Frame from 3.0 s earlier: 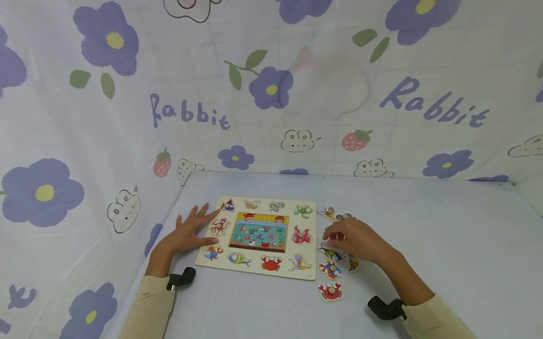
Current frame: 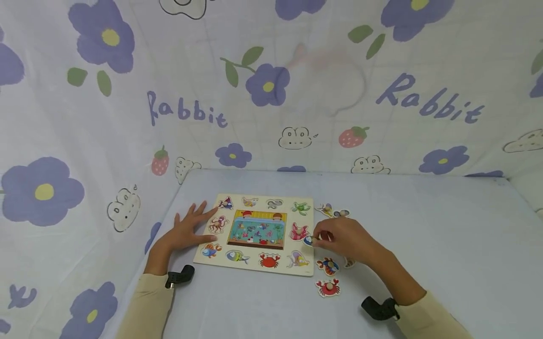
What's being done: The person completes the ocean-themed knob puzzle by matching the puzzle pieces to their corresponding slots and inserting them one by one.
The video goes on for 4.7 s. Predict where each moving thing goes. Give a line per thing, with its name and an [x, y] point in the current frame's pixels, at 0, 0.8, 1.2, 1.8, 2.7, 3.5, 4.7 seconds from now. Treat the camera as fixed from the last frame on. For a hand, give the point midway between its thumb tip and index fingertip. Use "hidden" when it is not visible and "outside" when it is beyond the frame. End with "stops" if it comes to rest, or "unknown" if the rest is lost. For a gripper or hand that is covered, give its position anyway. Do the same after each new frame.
blue and green striped fish puzzle piece: [311, 241] [274, 249] [261, 250] [243, 252] [233, 255] stops
right hand: [314, 237] [281, 246] [268, 247] [254, 247] [243, 249] [240, 248] [245, 250]

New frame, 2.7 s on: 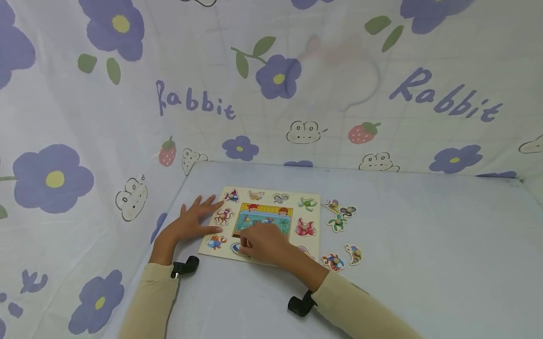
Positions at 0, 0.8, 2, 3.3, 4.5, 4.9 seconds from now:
right hand: [249, 243] [246, 242] [251, 244] [328, 243] [356, 246] [356, 244]

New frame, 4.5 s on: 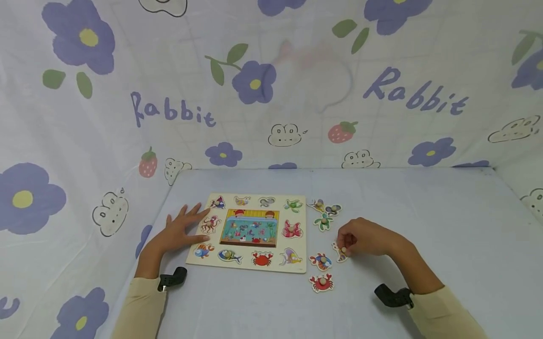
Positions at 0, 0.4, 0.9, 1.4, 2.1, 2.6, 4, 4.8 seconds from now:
orange shrimp puzzle piece: [341, 251] [341, 250] [343, 246] [340, 241] [340, 240] [341, 239] [328, 226] [289, 211]
right hand: [342, 244] [341, 242] [344, 239] [342, 236] [340, 235] [340, 236] [328, 223] [293, 209]

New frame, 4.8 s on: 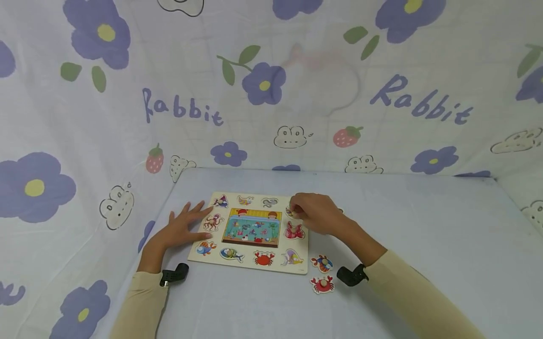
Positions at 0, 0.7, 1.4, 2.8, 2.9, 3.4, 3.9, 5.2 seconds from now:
orange shrimp puzzle piece: [292, 212] [269, 205] [253, 201] [244, 199] stops
right hand: [296, 210] [272, 204] [257, 200] [249, 198] [248, 198] [248, 199] [254, 198] [302, 202]

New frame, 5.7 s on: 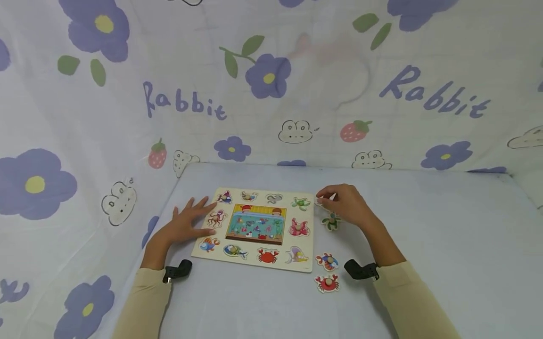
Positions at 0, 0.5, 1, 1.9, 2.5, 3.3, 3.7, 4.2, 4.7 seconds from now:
yellow and purple angelfish puzzle piece: [323, 202] [326, 204] [326, 204] [323, 202] [310, 220] [297, 253] stops
right hand: [319, 197] [327, 198] [328, 202] [323, 200] [312, 215] [303, 243] [301, 246] stops

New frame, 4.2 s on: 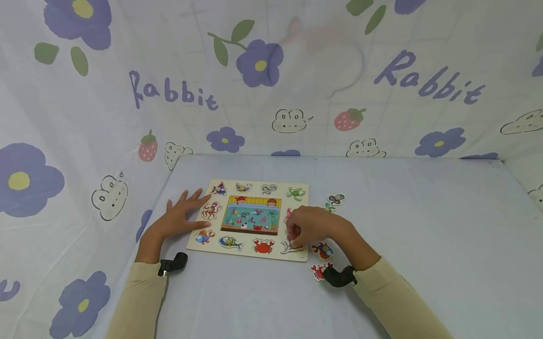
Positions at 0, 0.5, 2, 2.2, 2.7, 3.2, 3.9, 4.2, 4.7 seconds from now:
gray eel puzzle piece: [336, 199] [336, 199] [336, 199] [336, 199] [336, 199] [338, 197] [337, 197] [334, 197] [321, 195]
right hand: [295, 238] [295, 239] [333, 188] [336, 192] [337, 196] [337, 195] [338, 196] [337, 194] [322, 193]

